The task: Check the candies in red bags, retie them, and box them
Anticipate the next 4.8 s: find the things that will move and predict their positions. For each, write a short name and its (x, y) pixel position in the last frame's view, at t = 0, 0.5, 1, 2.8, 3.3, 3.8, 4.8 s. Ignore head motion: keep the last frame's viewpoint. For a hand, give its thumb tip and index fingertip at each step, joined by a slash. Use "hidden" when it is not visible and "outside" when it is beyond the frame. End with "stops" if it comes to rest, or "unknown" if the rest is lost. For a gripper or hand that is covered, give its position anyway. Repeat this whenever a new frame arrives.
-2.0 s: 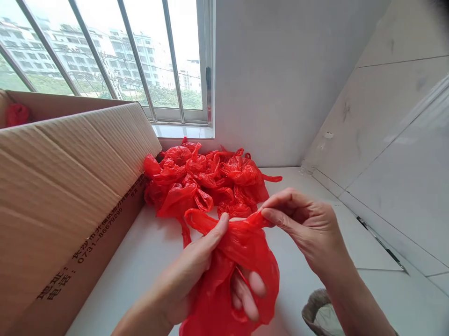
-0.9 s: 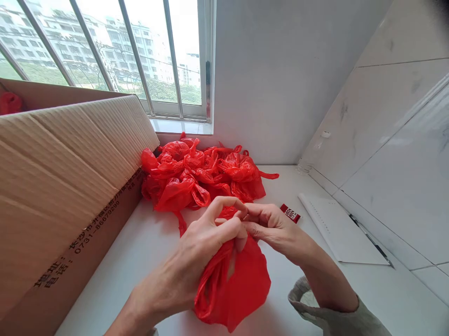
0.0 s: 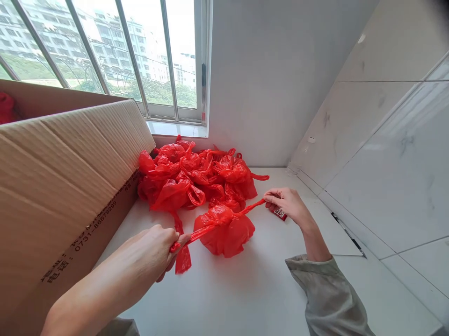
red plastic bag of candies: (224, 231) (220, 230) (218, 239) hidden hidden hidden hidden
red plastic bag of candies: (227, 197) (227, 197) (227, 197) (227, 197) (227, 197) (220, 214) (217, 235)
left hand: (174, 255)/(157, 277) (170, 249)/(154, 279) (188, 248)/(163, 267) unknown
right hand: (265, 197)/(265, 203) (267, 197)/(266, 203) (260, 212)/(259, 217) unknown

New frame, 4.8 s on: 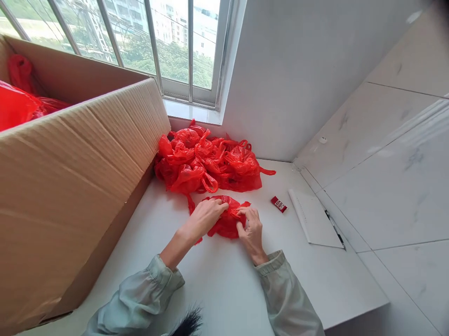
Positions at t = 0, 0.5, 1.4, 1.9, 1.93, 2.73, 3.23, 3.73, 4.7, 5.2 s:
red plastic bag of candies: (226, 217) (226, 218) (230, 213) (228, 213) (228, 212) (245, 208) (255, 205) (254, 206) (243, 222) (232, 213)
left hand: (218, 210)/(223, 215) (203, 207)/(201, 212) (214, 204)/(218, 205) (211, 217)/(205, 202) (215, 216)/(208, 199) (163, 185)/(166, 185) (235, 206)/(241, 201) (240, 194)/(248, 192) (225, 241)/(230, 220) (195, 230)/(199, 210)
right hand: (241, 221)/(237, 217) (251, 220)/(249, 219) (244, 202)/(240, 201) (250, 210)/(245, 202) (248, 210)/(244, 206) (296, 191)/(302, 189) (296, 220)/(267, 206) (275, 231)/(262, 235) (274, 210)/(261, 214) (266, 218)/(259, 187)

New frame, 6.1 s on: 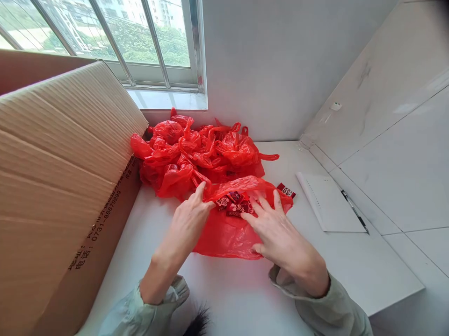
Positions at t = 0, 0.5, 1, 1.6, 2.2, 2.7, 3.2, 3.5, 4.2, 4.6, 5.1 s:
dark red wrapped candy: hidden (236, 216) (236, 216) (236, 216) (235, 215) (240, 219) (242, 216) (242, 209) (249, 218) (238, 218) (241, 222)
left hand: (202, 211)/(212, 211) (197, 222)/(219, 204) (197, 224)/(219, 208) (200, 222)/(216, 217) (210, 216)/(223, 195) (238, 225)/(240, 219) (233, 220)/(233, 223) (223, 216)/(229, 215) (240, 235)/(246, 198) (247, 228)/(244, 220) (244, 229)/(239, 235)
right hand: (254, 238)/(247, 224) (277, 220)/(259, 215) (246, 212)/(240, 210) (245, 205)/(236, 210) (233, 206)/(233, 206) (246, 224)/(248, 220) (254, 205)/(262, 217) (255, 202)/(260, 211) (254, 203)/(256, 190) (252, 210)/(244, 193) (249, 212)/(243, 186)

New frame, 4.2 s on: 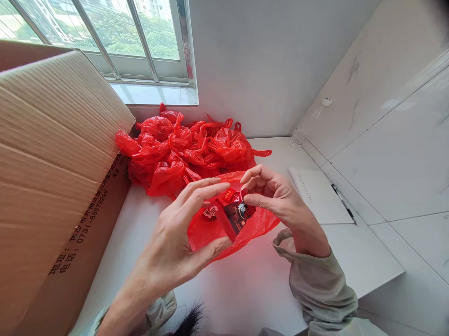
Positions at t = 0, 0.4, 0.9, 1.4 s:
dark red wrapped candy: (239, 214) (227, 215) (230, 218) (221, 214)
left hand: (229, 231)/(234, 194) (236, 224)/(234, 216) (233, 225)/(229, 232) (233, 218)/(228, 220)
right hand: (243, 199)/(245, 186) (241, 206)/(232, 189) (238, 208)/(231, 182) (230, 205)/(225, 187)

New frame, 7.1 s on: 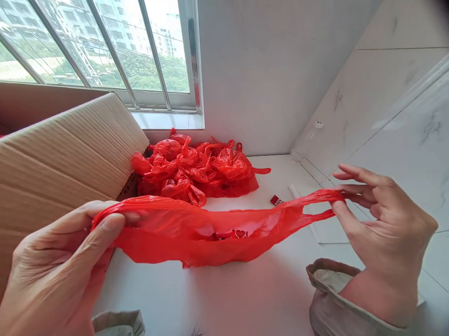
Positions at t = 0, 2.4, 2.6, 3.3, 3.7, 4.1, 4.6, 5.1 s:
red plastic bag of candies: (221, 235) (233, 242) (231, 244) (225, 245) (223, 244) (230, 242) stops
dark red wrapped candy: hidden hidden hidden (215, 246) (226, 232) (221, 234) (222, 234) (226, 239)
right hand: (338, 196)/(341, 170) (255, 282)/(239, 221) (260, 277)/(242, 223) (219, 250)/(213, 247) (223, 240)/(221, 237) (219, 247)/(222, 244) (223, 244)/(221, 241) (226, 247)/(216, 237)

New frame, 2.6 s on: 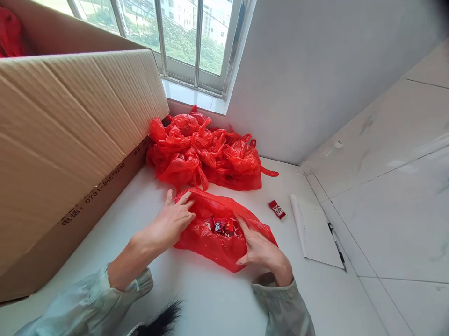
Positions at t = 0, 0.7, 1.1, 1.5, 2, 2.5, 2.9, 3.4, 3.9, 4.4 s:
dark red wrapped candy: hidden (205, 228) (220, 218) (218, 217) (219, 217) (223, 222) (228, 213) (223, 210) (227, 213) (227, 214)
left hand: (173, 227)/(186, 231) (199, 234)/(188, 240) (193, 223)/(189, 229) (214, 214)/(208, 223) (217, 209)/(214, 217) (215, 220)/(214, 227) (216, 225)/(209, 220) (224, 215)/(224, 198) (224, 220)/(221, 220) (223, 219)/(223, 221)
right hand: (240, 269)/(235, 215) (208, 233)/(203, 228) (215, 224)/(214, 221) (213, 228)/(216, 227) (218, 227)/(215, 224) (220, 230)/(213, 217) (231, 216)/(220, 204) (230, 232)/(233, 186) (236, 211)/(235, 217) (236, 210)/(238, 220)

